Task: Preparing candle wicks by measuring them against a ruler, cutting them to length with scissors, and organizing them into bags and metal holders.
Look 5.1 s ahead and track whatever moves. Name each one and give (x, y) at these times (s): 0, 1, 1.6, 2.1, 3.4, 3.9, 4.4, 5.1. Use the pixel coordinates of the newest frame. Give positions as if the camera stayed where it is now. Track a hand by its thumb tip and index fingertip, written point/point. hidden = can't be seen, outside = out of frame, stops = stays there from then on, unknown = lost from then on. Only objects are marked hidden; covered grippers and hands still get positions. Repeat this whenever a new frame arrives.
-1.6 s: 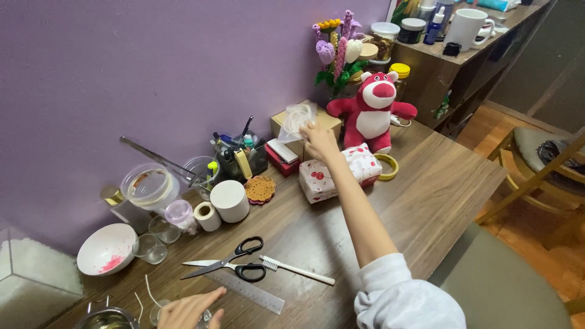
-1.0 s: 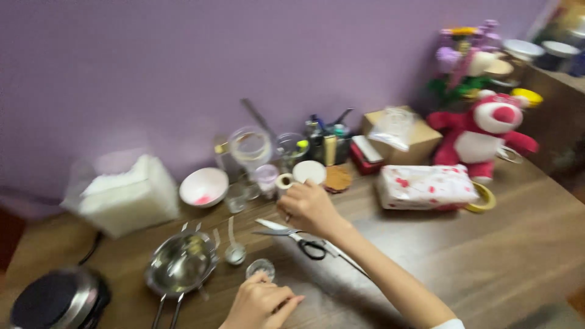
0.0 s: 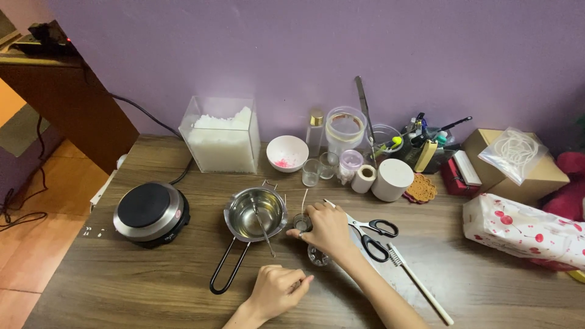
small glass cup with a wick: (302, 224) (308, 221) (309, 198) stops
short white candle wick: (285, 202) (285, 202) (285, 202) (285, 202) (285, 202) (286, 228) (288, 273) (316, 243)
left hand: (309, 276)/(294, 289) (310, 279)/(295, 292) (311, 283)/(297, 294) (312, 285)/(297, 295) (235, 258)/(218, 255) (237, 254)/(206, 230) (296, 281)/(290, 261) (320, 236)/(321, 236)
right hand: (289, 234)/(309, 217) (306, 229)/(309, 212) (310, 211)/(302, 194) (312, 213)/(299, 186) (290, 234)/(293, 224) (297, 245)/(297, 248) (302, 260)/(301, 258) (336, 230)/(336, 231)

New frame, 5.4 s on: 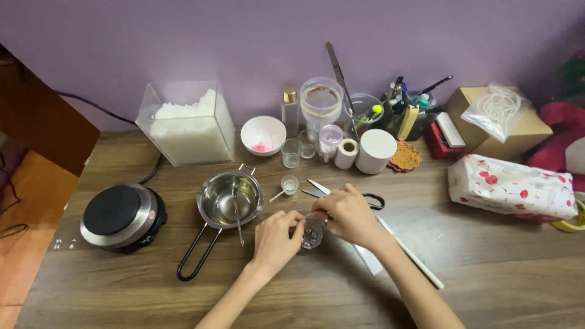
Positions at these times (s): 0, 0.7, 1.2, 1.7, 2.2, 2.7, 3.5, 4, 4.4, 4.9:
long thin metal spoon: (238, 217) (238, 217) (238, 217) (238, 217) (238, 217) (239, 215) (253, 194) (254, 192) (269, 188) (366, 216)
short white candle wick: (307, 217) (314, 215) (314, 216) (313, 225) (280, 208) (170, 196) (205, 191) (192, 185) (187, 193) (284, 225)
left hand: (302, 222)/(302, 221) (309, 221)/(316, 220) (311, 220)/(316, 216) (314, 236)/(312, 225) (280, 213)/(289, 209) (182, 188)/(176, 177) (207, 188)/(209, 185) (189, 189)/(192, 184) (191, 197)/(194, 193) (285, 229)/(288, 226)
right hand: (321, 218)/(320, 217) (321, 212)/(322, 214) (320, 207)/(323, 209) (318, 224)/(322, 224) (322, 204)/(326, 184) (236, 221)/(236, 216) (266, 187)/(260, 187) (273, 184)/(267, 185) (298, 181)/(292, 181) (400, 213)/(389, 214)

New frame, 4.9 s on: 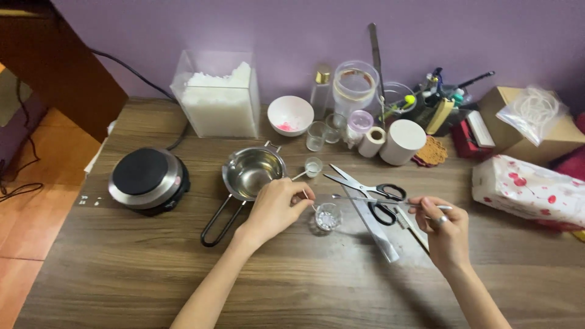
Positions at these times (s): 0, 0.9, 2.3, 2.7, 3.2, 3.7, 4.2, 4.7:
long thin metal spoon: (388, 202) (373, 217) (370, 215) (369, 216) (368, 215) (366, 213) (367, 219) (368, 220)
right hand: (425, 200)/(413, 201) (406, 211)/(395, 214) (390, 207)/(382, 214) (386, 207)/(378, 215) (378, 206)/(371, 214) (379, 204)/(373, 214) (378, 212)/(371, 219) (374, 216)/(369, 219)

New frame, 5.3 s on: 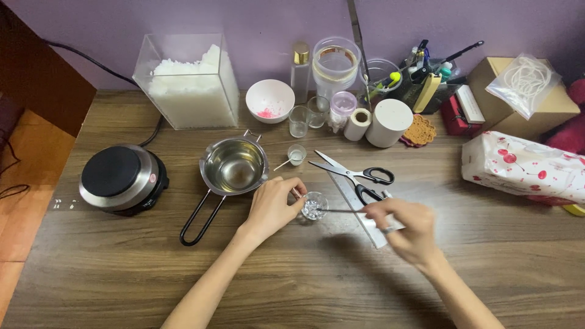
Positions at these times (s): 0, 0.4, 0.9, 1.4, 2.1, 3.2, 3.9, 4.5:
long thin metal spoon: (355, 211) (314, 145) (271, 154) (266, 160) (322, 153) (365, 208) (358, 209) (356, 209)
right hand: (381, 206)/(374, 208) (334, 134)/(324, 139) (287, 139)/(279, 145) (277, 148)/(269, 152) (364, 151)/(353, 149) (399, 197)/(386, 202) (386, 199)/(376, 204) (382, 200)/(373, 204)

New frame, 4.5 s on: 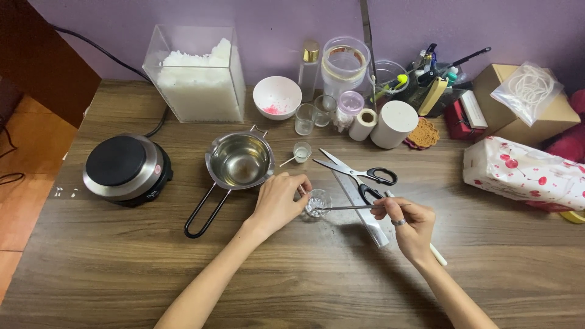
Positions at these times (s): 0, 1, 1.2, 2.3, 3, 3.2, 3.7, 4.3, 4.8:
long thin metal spoon: (360, 207) (349, 221) (352, 221) (341, 229) (331, 237) (328, 239) (327, 238) (357, 175) (345, 175)
right hand: (386, 199)/(376, 203) (363, 225)/(358, 227) (365, 225)/(359, 226) (349, 242)/(347, 235) (327, 258)/(335, 247) (321, 261)/(329, 249) (322, 259)/(330, 249) (389, 144)/(379, 160) (355, 149)/(356, 167)

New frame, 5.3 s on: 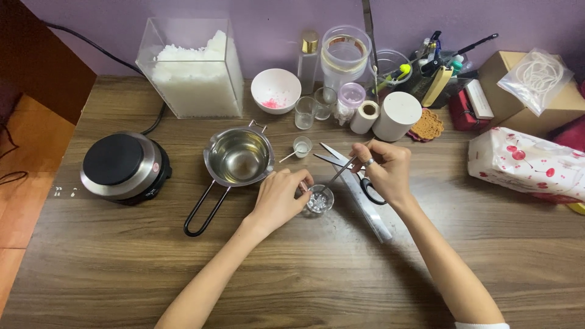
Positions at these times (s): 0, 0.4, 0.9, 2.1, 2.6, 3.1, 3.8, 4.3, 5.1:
long thin metal spoon: (344, 170) (344, 169) (342, 169) (345, 169) (345, 177) (344, 177) (358, 168) (360, 147) (276, 170)
left hand: (305, 197)/(307, 189) (305, 196)/(308, 188) (305, 196)/(308, 188) (303, 194)/(308, 181) (304, 193)/(308, 181) (304, 193)/(309, 181) (304, 193)/(308, 182) (310, 193)/(310, 183) (235, 134)/(243, 154)
right hand: (353, 142)/(354, 161) (351, 142)/(354, 162) (347, 143)/(351, 162) (360, 140)/(360, 158) (347, 161)/(354, 173) (349, 160)/(354, 174) (378, 143)/(375, 160) (395, 140)/(387, 146) (321, 207)/(317, 195)

